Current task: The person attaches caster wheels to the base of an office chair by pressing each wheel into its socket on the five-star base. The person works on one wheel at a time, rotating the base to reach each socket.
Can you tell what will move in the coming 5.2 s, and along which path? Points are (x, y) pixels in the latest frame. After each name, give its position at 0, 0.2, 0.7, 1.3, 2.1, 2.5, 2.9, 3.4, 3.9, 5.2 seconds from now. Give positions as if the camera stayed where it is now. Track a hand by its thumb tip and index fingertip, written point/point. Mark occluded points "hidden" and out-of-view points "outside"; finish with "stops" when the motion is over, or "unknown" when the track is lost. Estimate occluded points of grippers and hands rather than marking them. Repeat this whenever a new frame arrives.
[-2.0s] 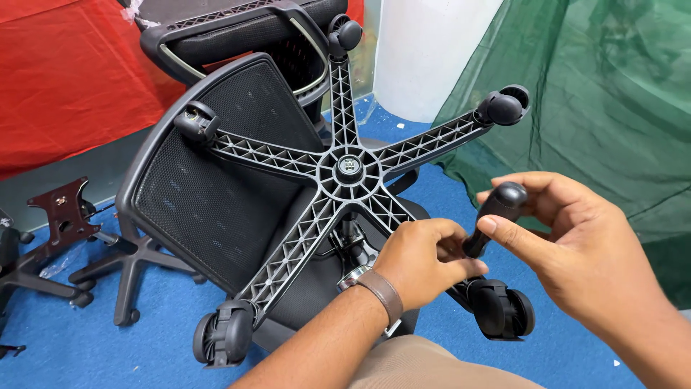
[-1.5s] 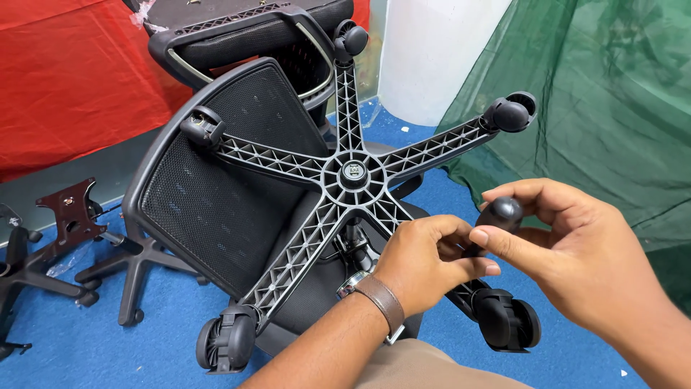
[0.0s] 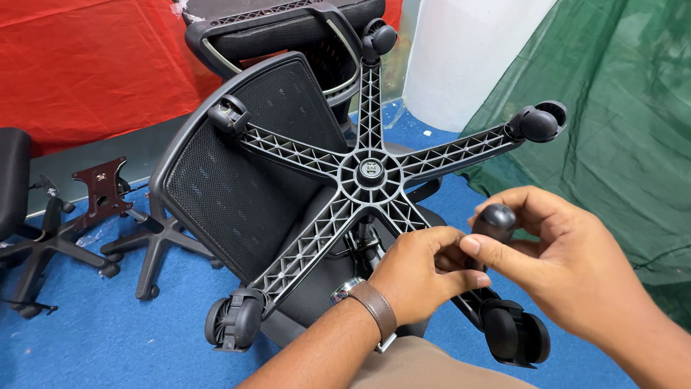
left hand: (482, 282)/(473, 263) (489, 283)/(481, 266) (492, 282)/(480, 271) (493, 279)/(478, 266) (496, 281)/(483, 262) (499, 283)/(482, 268) (496, 283)/(474, 268) (494, 283)/(482, 266) (501, 280)/(484, 259) (502, 283)/(480, 262)
right hand: (475, 240)/(481, 216) (479, 246)/(460, 210) (483, 240)/(465, 206) (478, 245)/(472, 214) (483, 241)/(466, 202) (479, 236)/(464, 201) (480, 241)/(475, 216) (481, 237)/(481, 217) (484, 235)/(487, 215) (478, 236)/(475, 214)

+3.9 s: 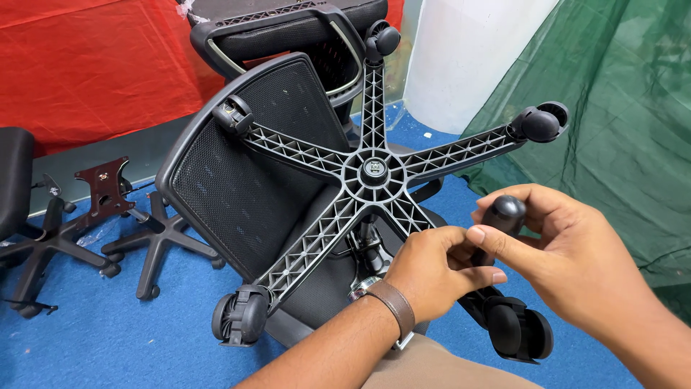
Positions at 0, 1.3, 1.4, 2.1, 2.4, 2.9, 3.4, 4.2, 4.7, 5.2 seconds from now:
black-handled screwdriver: (498, 227) (490, 228) (492, 230) (508, 223) (500, 216) (489, 214) (476, 196) (443, 220) (446, 218) (436, 238)
left hand: (502, 279)/(485, 258) (503, 282)/(481, 261) (501, 285)/(481, 266) (298, 267)/(265, 245) (301, 278)/(286, 286) (336, 289)/(318, 308) (401, 299)/(398, 311) (399, 297)/(384, 280) (403, 284)/(403, 274) (408, 292)/(409, 282)
right hand: (485, 234)/(488, 215) (479, 235)/(476, 213) (482, 235)/(476, 211) (495, 222)/(491, 203) (484, 214)/(479, 199) (470, 214)/(466, 193) (473, 190)/(464, 166) (444, 217)/(436, 197) (446, 224)/(439, 200) (426, 243)/(422, 225)

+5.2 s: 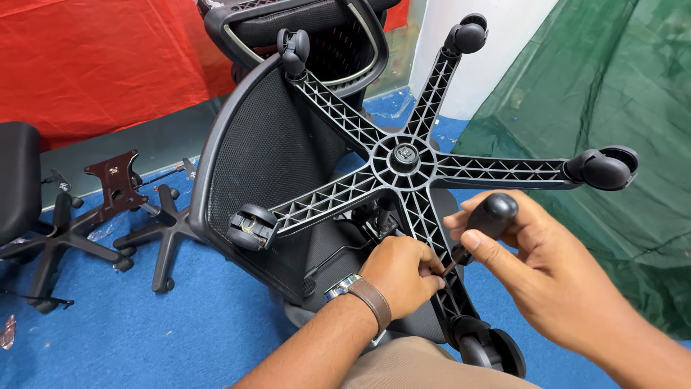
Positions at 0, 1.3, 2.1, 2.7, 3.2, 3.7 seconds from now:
black-handled screwdriver: (478, 230) (465, 224) (454, 225) (459, 219) (466, 221) (471, 219)
left hand: (441, 285)/(440, 275) (462, 263)/(454, 245) (459, 263)/(443, 247) (467, 258)/(455, 240) (471, 263)/(453, 246) (470, 263)/(456, 246)
right hand: (469, 236)/(461, 217) (469, 232)/(475, 205) (450, 240)/(433, 195) (460, 231)/(458, 202) (454, 229)/(448, 190) (461, 226)/(457, 186)

